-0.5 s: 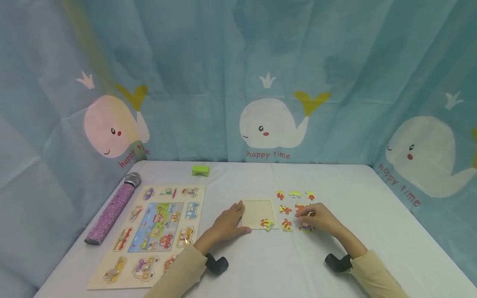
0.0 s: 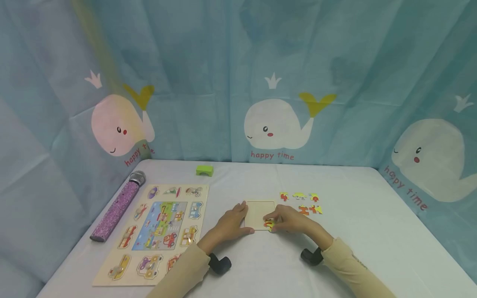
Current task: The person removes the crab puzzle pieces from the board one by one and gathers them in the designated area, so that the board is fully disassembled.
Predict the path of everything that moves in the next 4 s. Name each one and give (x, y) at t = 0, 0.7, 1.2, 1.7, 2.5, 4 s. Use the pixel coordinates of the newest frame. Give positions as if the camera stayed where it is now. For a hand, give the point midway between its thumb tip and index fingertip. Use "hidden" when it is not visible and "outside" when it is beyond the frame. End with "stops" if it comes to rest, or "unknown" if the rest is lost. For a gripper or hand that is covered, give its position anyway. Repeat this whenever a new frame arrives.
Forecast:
yellow puzzle piece with red crab legs: (270, 223) (272, 219) (271, 220) (279, 219) (327, 228) (329, 227)
right hand: (264, 227) (267, 223) (270, 218) (278, 216) (325, 225) (330, 225)

